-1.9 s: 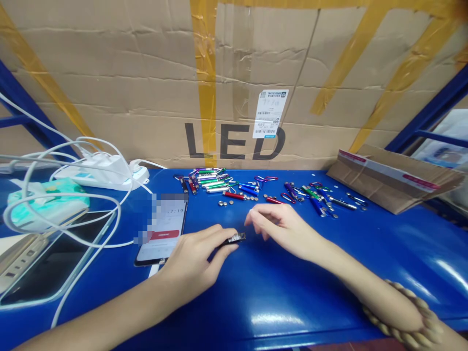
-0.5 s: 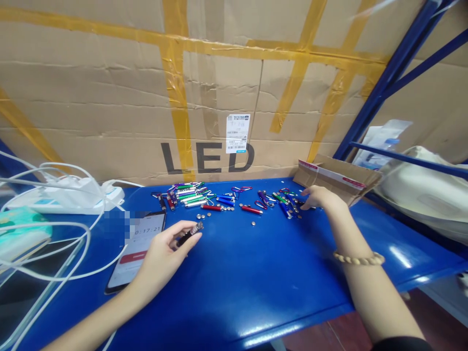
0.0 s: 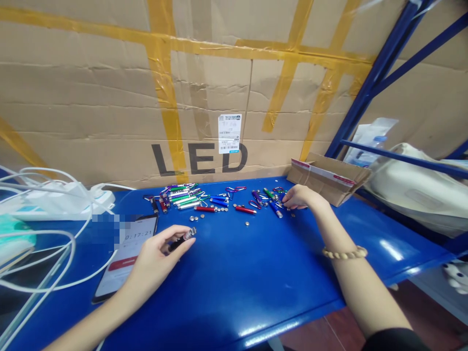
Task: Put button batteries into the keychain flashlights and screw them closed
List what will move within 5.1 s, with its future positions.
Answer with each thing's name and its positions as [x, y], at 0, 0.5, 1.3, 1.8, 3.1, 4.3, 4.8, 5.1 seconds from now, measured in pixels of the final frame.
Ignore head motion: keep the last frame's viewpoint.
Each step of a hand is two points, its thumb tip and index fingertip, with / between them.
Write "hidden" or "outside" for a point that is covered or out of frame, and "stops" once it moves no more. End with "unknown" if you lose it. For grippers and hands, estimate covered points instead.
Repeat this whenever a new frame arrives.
black keychain flashlight: [180, 240] [180, 239] [180, 239] [180, 238] [175, 232] [175, 250] [184, 263] [187, 276]
black carabiner clip: hidden hidden hidden hidden [263, 175] [200, 244] [196, 248] [197, 254]
left hand: [194, 239]/[191, 234] [195, 237]/[190, 232] [196, 240]/[192, 233] [194, 237]/[190, 231] [187, 229]/[190, 242] [189, 243]/[184, 254] [178, 253]/[193, 259] [182, 264]/[192, 270]
right hand: [288, 206]/[284, 203] [302, 185]/[303, 183] [273, 205]/[269, 194] [276, 188]/[274, 193] [260, 173]/[259, 174] [197, 251]/[198, 249] [198, 251]/[189, 249] [196, 258]/[190, 259]

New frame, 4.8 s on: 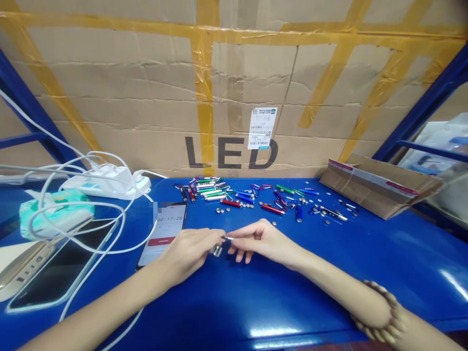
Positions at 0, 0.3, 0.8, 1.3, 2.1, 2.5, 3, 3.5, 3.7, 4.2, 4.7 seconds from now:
black keychain flashlight: [216, 251] [218, 264] [215, 252] [199, 239] [204, 245] [205, 240] [207, 252] [215, 269] [219, 276] [208, 246] [229, 247]
black carabiner clip: [227, 238] [228, 244] [228, 239] [237, 235] [239, 255] [226, 238] [225, 240] [228, 245] [230, 246] [236, 223] [237, 235]
left hand: [210, 240]/[224, 249] [215, 251]/[222, 259] [214, 241]/[221, 254] [223, 239]/[208, 246] [229, 248]/[214, 257] [219, 237]/[215, 245] [211, 245]/[214, 254] [216, 255]/[219, 270] [223, 258]/[222, 271] [229, 248]/[217, 253] [229, 250]/[234, 257]
right hand: [230, 242]/[220, 238] [229, 247]/[221, 248] [230, 244]/[224, 249] [234, 228]/[235, 246] [226, 250]/[240, 270] [228, 236]/[230, 260] [228, 245]/[235, 261] [228, 244]/[236, 266] [229, 244]/[229, 261] [243, 224]/[229, 228] [253, 232]/[232, 224]

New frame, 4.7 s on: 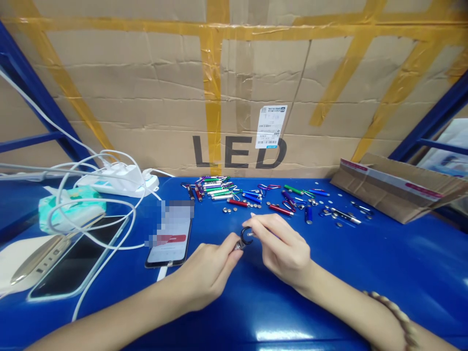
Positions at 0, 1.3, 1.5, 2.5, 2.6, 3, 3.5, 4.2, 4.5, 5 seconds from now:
black keychain flashlight: [238, 247] [241, 221] [246, 220] [204, 198] [201, 197] [189, 191] stops
black carabiner clip: [247, 235] [257, 210] [255, 215] hidden hidden hidden hidden hidden hidden hidden
red keychain flashlight: [238, 203] [238, 203] [238, 203] [238, 203] [238, 203] [238, 203] [231, 205] [226, 221] [238, 230] [232, 231]
left hand: [238, 250]/[242, 257] [253, 225]/[252, 237] [260, 224]/[260, 240] [193, 172]/[188, 169] [192, 176]/[186, 172] [238, 198]/[235, 191] [238, 204]/[236, 204] [237, 229]/[239, 225] [238, 229]/[230, 223] [240, 238]/[239, 231]
right hand: [263, 233]/[242, 224] [273, 212]/[253, 202] [277, 213]/[257, 203] [285, 191]/[271, 185] [296, 183]/[282, 179] [311, 178]/[304, 180] [289, 233]/[282, 224] [277, 224]/[278, 224] [270, 222]/[266, 219] [242, 236]/[242, 250]

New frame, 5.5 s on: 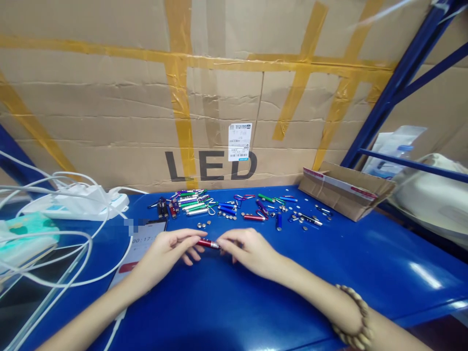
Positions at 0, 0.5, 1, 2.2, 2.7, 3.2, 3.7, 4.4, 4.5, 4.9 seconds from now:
red keychain flashlight: [208, 244] [213, 233] [260, 217] [186, 256] [204, 252] [208, 254] [198, 273] [206, 252] stops
red keychain flashlight: [254, 217] [251, 206] [261, 193] [255, 216] hidden hidden hidden [201, 276] stops
left hand: [201, 235]/[207, 235] [212, 232]/[214, 230] [260, 219]/[257, 209] [203, 260]/[202, 261] [208, 254]/[209, 251] [208, 253]/[202, 277] [210, 254]/[196, 287] [205, 255]/[204, 261] [204, 256]/[204, 263] [207, 255]/[205, 269]
right hand: [220, 239]/[219, 244] [255, 208]/[252, 209] [260, 196]/[258, 193] [261, 217]/[259, 215] [210, 252]/[200, 248] [213, 248]/[205, 252] [213, 252]/[204, 259] [209, 250]/[208, 250] [211, 251]/[210, 253] [217, 251]/[210, 255]

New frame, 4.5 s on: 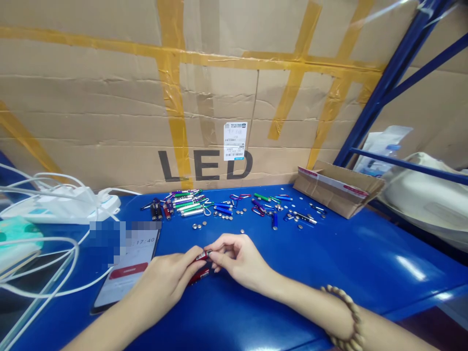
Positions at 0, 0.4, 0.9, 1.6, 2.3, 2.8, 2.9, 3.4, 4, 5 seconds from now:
red keychain flashlight: [203, 255] [204, 257] [204, 256] [203, 253] [224, 219] [227, 216] [227, 215] [227, 208] [231, 219] [231, 219]
red keychain flashlight: [200, 276] [200, 276] [200, 276] [200, 276] [200, 276] [200, 276] [200, 276] [200, 276] [200, 276] [198, 264]
left hand: [199, 259]/[199, 266] [202, 258]/[201, 272] [204, 257]/[199, 274] [204, 254]/[201, 269] [223, 223]/[228, 224] [235, 217]/[234, 213] [237, 216]/[235, 215] [237, 213]/[235, 212] [214, 266]/[202, 252] [202, 272]/[205, 265]
right hand: [206, 254]/[205, 256] [212, 253]/[206, 258] [213, 249]/[205, 257] [216, 244]/[206, 251] [251, 193]/[247, 193] [265, 185]/[259, 184] [267, 183]/[261, 183] [255, 213]/[251, 215] [253, 215]/[246, 215] [237, 231]/[235, 231]

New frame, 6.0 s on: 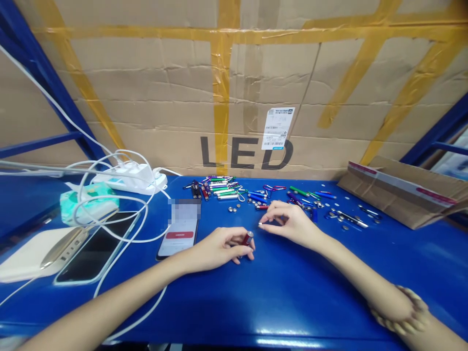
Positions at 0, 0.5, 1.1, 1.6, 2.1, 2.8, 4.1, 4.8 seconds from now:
silver button battery: [260, 225] [253, 237] hidden hidden hidden hidden hidden hidden
silver button battery: hidden hidden hidden [275, 221] [260, 233] [252, 241] hidden hidden
silver button battery: hidden hidden hidden hidden hidden hidden [265, 219] [255, 241]
right hand: [261, 225]/[261, 224] [261, 241]/[255, 239] [279, 215]/[275, 208] [276, 220]/[277, 221] [262, 233]/[264, 233] [257, 247]/[252, 244] [267, 222]/[266, 221] [261, 249]/[257, 245]

